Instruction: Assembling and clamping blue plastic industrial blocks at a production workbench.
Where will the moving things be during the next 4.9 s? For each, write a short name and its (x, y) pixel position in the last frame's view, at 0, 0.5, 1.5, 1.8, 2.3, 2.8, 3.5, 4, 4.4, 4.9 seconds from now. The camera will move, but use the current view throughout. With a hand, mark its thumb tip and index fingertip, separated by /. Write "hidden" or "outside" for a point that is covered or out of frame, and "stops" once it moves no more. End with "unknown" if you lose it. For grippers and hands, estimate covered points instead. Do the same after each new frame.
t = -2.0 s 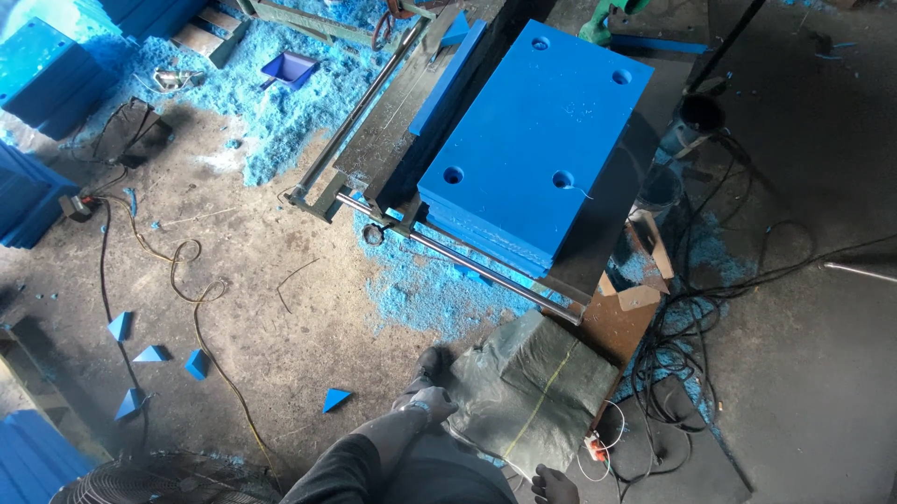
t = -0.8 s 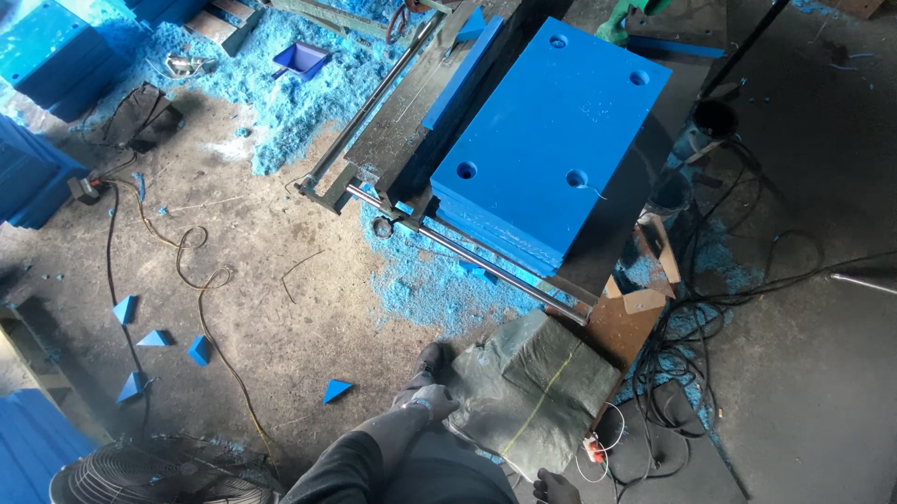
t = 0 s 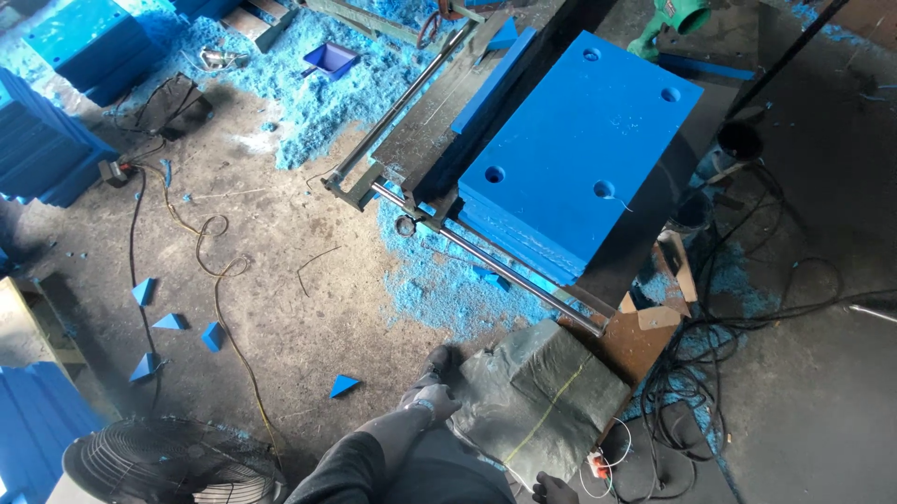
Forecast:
left hand: (456, 406)/(448, 401) (445, 412)/(436, 413) (343, 326)/(339, 325) (311, 300)/(309, 307) (291, 270)/(291, 282) (259, 199)/(260, 211) (228, 70)/(227, 79) (253, 28)/(253, 38) outside outside
right hand: (542, 472)/(538, 483) (536, 475)/(532, 483) (430, 361)/(429, 369) (382, 295)/(391, 300) (317, 160)/(326, 154) (417, 64)/(444, 50) (458, 54)/(472, 60) (484, 99)/(499, 112) (426, 19)/(436, 15) (306, 12)/(302, 27)

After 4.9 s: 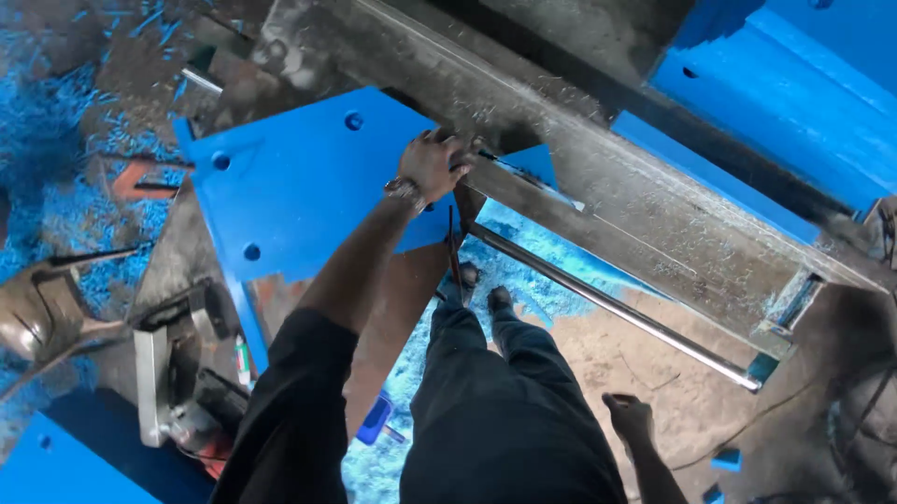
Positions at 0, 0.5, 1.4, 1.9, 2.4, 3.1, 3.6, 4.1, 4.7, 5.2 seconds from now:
small blue triangular offcut: (533, 164) (533, 164) (533, 164) (533, 164) (533, 164) (533, 164) (519, 174) (528, 199) (629, 391) (633, 425)
left hand: (465, 168)/(466, 153) (475, 164)/(483, 155) (469, 148)/(488, 151) (470, 144)/(491, 145) (469, 140)/(489, 138) (480, 137)/(495, 138) (495, 136)/(504, 137) (519, 150)/(519, 146) (676, 407)/(688, 388) (642, 415)/(643, 406)
right hand: (605, 397)/(613, 400) (550, 423)/(549, 424) (515, 414)/(515, 417) (512, 411)/(511, 413) (512, 405)/(511, 406) (498, 399)/(497, 401) (473, 392)/(471, 394) (484, 363)/(483, 362) (650, 450)/(657, 434) (681, 486)/(663, 476)

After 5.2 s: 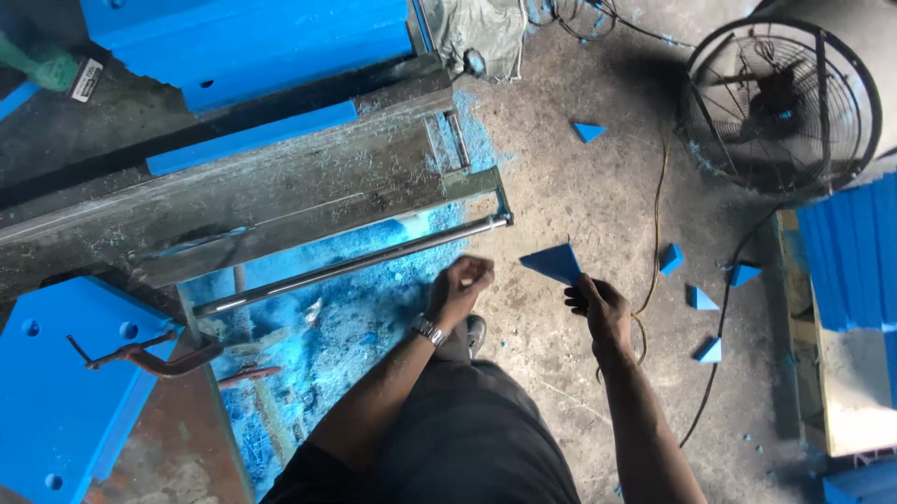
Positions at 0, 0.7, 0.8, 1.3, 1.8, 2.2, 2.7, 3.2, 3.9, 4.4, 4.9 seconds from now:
rusty steel sliding table top: (154, 462) (154, 462) (154, 462) (154, 462) (154, 462) (154, 462) outside outside outside outside outside
left hand: (492, 271)/(490, 264) (489, 270)/(483, 268) (468, 278)/(464, 281) outside/(347, 480) outside (371, 494)/(383, 469) outside/(376, 490) (386, 499)/(390, 483) outside/(413, 483) (421, 486)/(439, 464) (297, 457)/(286, 466)
right hand: (583, 275)/(580, 280) (562, 266)/(563, 269) (550, 255)/(554, 257) (449, 251)/(449, 256) (446, 305)/(452, 296) (448, 332)/(453, 323) (484, 297)/(493, 288) (471, 313)/(478, 305) (466, 315)/(475, 307) (439, 298)/(444, 299) (301, 263)/(310, 254)

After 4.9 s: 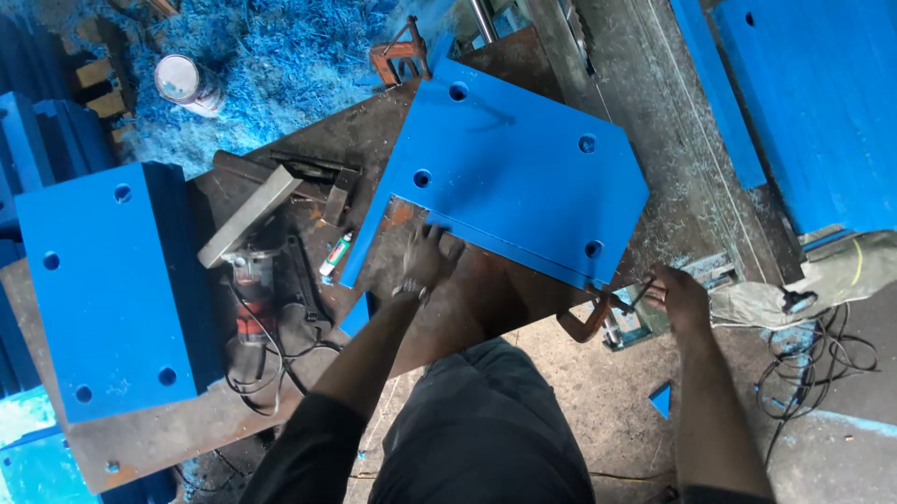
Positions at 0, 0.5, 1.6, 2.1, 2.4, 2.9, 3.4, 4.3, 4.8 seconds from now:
blue four-hole plate with cut corner: (519, 171) (530, 173) (580, 148) (838, 45) (837, 262) outside outside outside outside
left hand: (462, 245)/(447, 229) (470, 196)/(455, 174) (495, 113)/(527, 72) (573, 7)/outside (658, 8)/outside outside/(584, 491) outside outside outside
right hand: (666, 271)/(660, 269) (638, 237)/(653, 239) (647, 191)/(687, 162) (798, 258)/(859, 236) unknown

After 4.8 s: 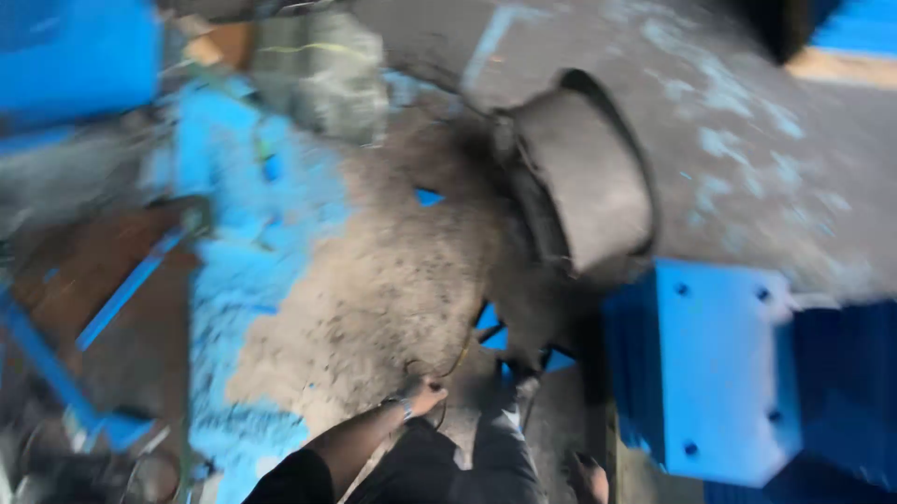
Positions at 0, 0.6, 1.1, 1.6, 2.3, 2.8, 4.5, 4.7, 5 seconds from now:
left hand: (447, 392)/(437, 385) (271, 440)/(279, 436) outside outside outside outside outside outside outside
right hand: (570, 451)/(566, 456) (352, 293)/(352, 289) (70, 485)/(87, 469) outside outside outside outside outside outside

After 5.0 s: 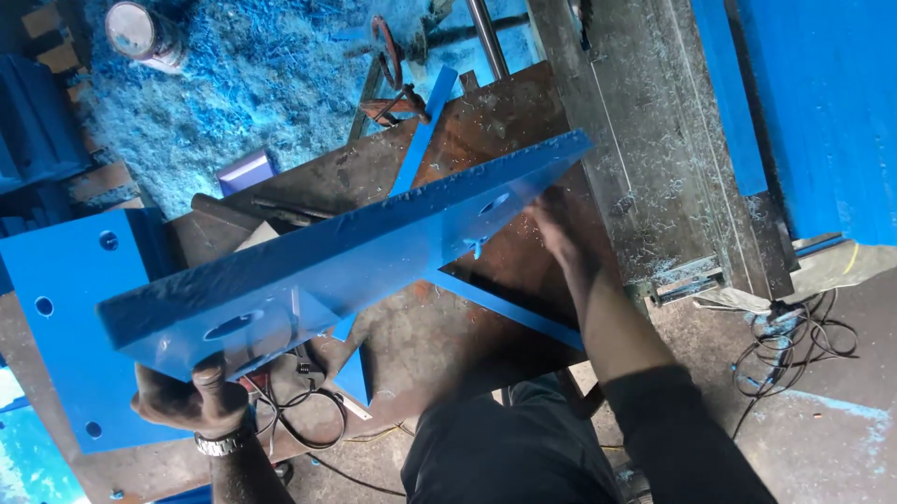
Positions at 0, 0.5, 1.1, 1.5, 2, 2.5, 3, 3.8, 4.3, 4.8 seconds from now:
blue rectangular four-hole plate: (343, 273) (345, 248) (337, 228) (386, 221) (523, 163) (545, 135) (531, 140) (526, 154) (526, 138) (534, 133)
left hand: (210, 365)/(181, 323) (205, 351)/(189, 320) (194, 313)/(185, 308) (236, 287)/(214, 287) (358, 188)/(340, 188) (400, 113)/(393, 137) (423, 103)/(411, 132) (443, 120)/(418, 106) (444, 88)/(418, 82) (434, 76)/(401, 61)
right hand: (545, 200)/(539, 173) (546, 213)/(541, 207) (623, 234)/(628, 230) (546, 203)/(541, 157) (627, 222)/(621, 189) (656, 190)/(645, 196) (642, 199)/(647, 212) (645, 214)/(658, 237) (629, 251)/(648, 248) (599, 250)/(619, 247)

